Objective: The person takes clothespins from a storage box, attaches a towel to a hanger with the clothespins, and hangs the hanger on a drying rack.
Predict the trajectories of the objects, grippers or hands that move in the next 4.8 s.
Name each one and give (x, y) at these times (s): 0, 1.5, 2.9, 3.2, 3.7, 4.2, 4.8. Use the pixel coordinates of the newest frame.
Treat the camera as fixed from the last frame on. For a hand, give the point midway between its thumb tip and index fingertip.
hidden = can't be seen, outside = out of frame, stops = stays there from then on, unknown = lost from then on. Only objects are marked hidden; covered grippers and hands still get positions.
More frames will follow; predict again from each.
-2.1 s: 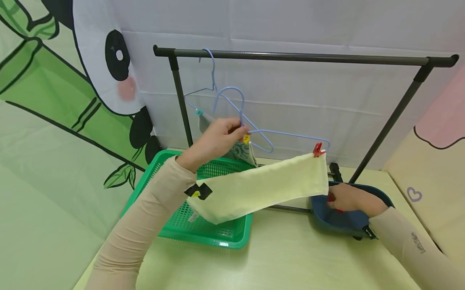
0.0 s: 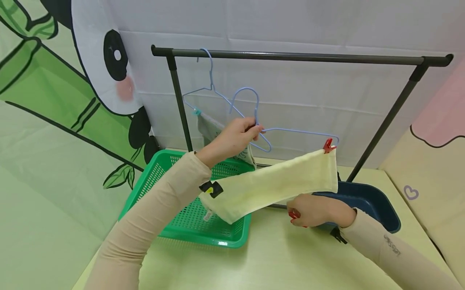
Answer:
blue wire hanger: (264, 131) (269, 131) (270, 134) (271, 134) stops
pale yellow towel: (269, 185) (289, 173) (292, 177) stops
red clothespin: (294, 214) (255, 187) (239, 185) (238, 187) (236, 189) stops
left hand: (254, 133) (262, 131) (263, 134) stops
right hand: (286, 220) (249, 188) (234, 186) (232, 187) (230, 189) stops

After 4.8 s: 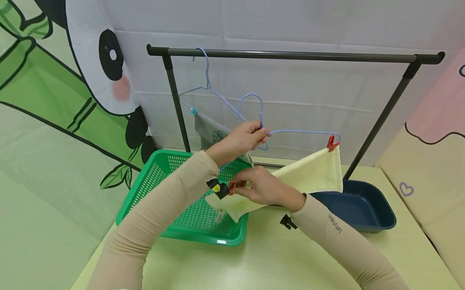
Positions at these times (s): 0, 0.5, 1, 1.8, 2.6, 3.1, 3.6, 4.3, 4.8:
blue wire hanger: (270, 134) (273, 134) (276, 136) (281, 138) (296, 137) (306, 137) (311, 135) (319, 122) (316, 109)
pale yellow towel: (291, 177) (291, 177) (271, 188) (279, 187) (294, 188) (312, 185) (320, 183) (327, 171) (321, 164)
red clothespin: (232, 188) (234, 187) (232, 185) (232, 182) (245, 174) (260, 173) (269, 167) (277, 150) (271, 138)
left hand: (262, 134) (264, 135) (266, 137) (272, 140) (282, 142) (291, 145) (293, 142) (297, 130) (291, 115)
right hand: (225, 189) (230, 188) (266, 167) (310, 143) (330, 144) (346, 141) (355, 139) (368, 130) (360, 121)

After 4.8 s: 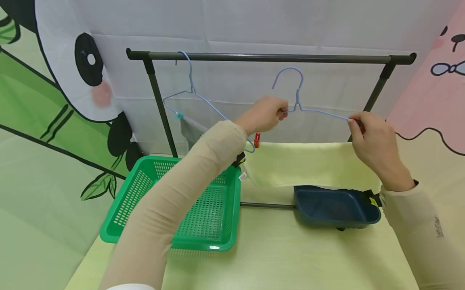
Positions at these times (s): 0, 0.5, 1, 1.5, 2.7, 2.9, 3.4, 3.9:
blue wire hanger: (299, 110) (293, 98) (291, 87) (289, 82) (281, 93) (280, 94) (275, 96) hidden
pale yellow towel: (307, 164) (300, 157) (295, 148) (295, 144) (292, 149) (290, 151) (282, 155) hidden
red clothespin: (257, 140) (248, 131) hidden hidden hidden hidden hidden hidden
left hand: (276, 117) (269, 104) (267, 91) (265, 84) (258, 97) (256, 98) (251, 97) unknown
right hand: (342, 121) (332, 114) (323, 106) (320, 100) (311, 110) (307, 113) (297, 119) unknown

